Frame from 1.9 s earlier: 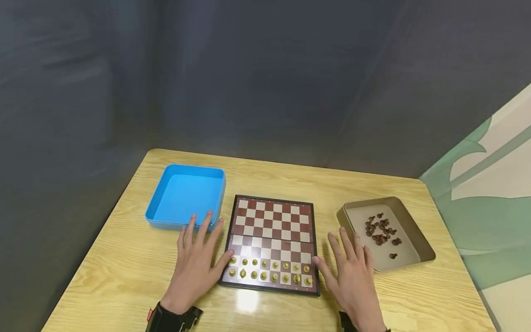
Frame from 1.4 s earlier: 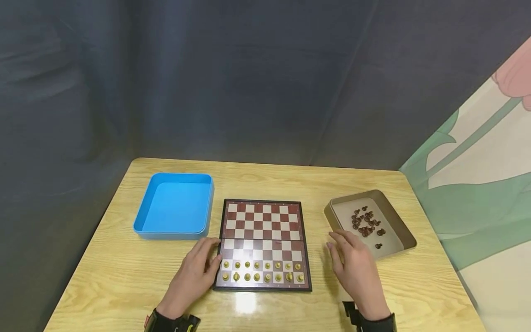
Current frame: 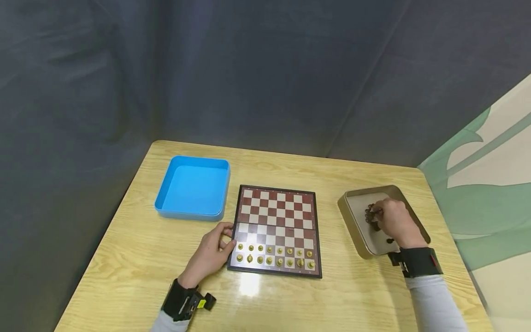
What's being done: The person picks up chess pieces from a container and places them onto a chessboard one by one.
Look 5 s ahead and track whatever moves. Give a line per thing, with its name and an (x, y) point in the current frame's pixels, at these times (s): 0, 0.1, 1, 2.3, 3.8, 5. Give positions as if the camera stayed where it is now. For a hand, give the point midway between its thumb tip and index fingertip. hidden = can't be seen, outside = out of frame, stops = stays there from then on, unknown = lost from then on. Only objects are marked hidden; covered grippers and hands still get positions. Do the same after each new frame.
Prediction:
dark brown chess piece: (374, 213) (373, 214) (350, 199) (278, 192) (273, 195) (273, 195)
right hand: (382, 214) (381, 214) (359, 198) (283, 191) (304, 192) (375, 198)

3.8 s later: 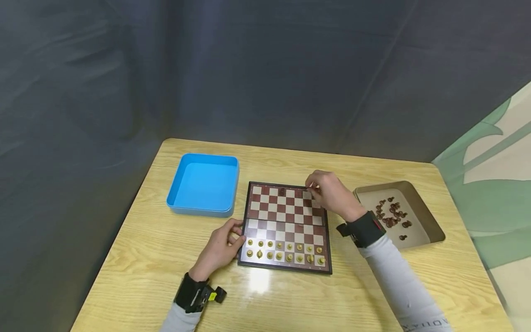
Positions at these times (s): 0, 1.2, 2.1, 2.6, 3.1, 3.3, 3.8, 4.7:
dark brown chess piece: hidden hidden (394, 205) (395, 205) (392, 200) (383, 193) (352, 177) (303, 186)
right hand: (313, 189) (387, 195) (404, 205) (405, 205) (403, 200) (394, 192) (362, 177) (307, 182)

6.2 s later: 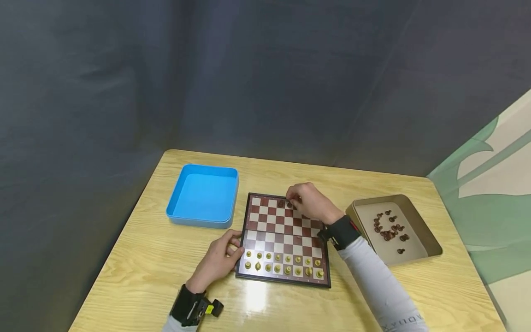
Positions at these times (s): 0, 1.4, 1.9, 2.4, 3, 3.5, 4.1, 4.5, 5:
dark brown chess piece: hidden hidden hidden (392, 216) (390, 213) (387, 207) (359, 194) (336, 192) (315, 194)
right hand: (294, 202) (369, 198) (393, 205) (402, 214) (401, 213) (396, 205) (366, 194) (343, 190) (321, 192)

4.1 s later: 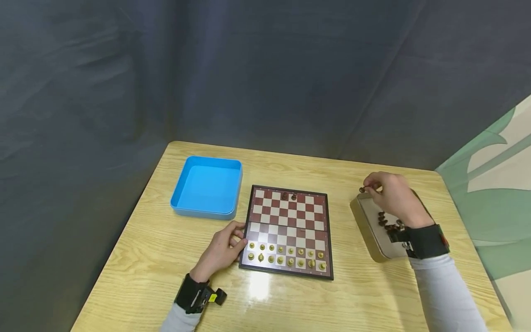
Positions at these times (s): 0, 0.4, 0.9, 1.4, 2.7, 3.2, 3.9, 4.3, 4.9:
dark brown chess piece: (363, 189) (340, 187) (319, 188) (308, 193) (301, 198) stops
right hand: (372, 189) (347, 185) (325, 187) (313, 192) (330, 194) (368, 198) (391, 220) (393, 222) (391, 216)

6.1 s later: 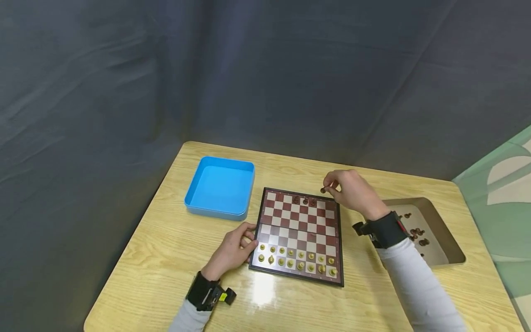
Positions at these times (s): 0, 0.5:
dark brown chess piece: (324, 190) (304, 188)
right hand: (331, 190) (311, 187)

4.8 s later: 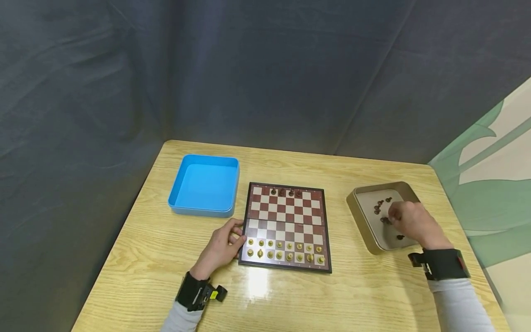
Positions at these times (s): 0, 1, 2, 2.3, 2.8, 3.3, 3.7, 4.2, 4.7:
dark brown chess piece: (386, 219) (348, 191) (309, 194) stops
right hand: (396, 218) (357, 190) (315, 189) (313, 190) (313, 192) (314, 192) (329, 188) (367, 194) (392, 208)

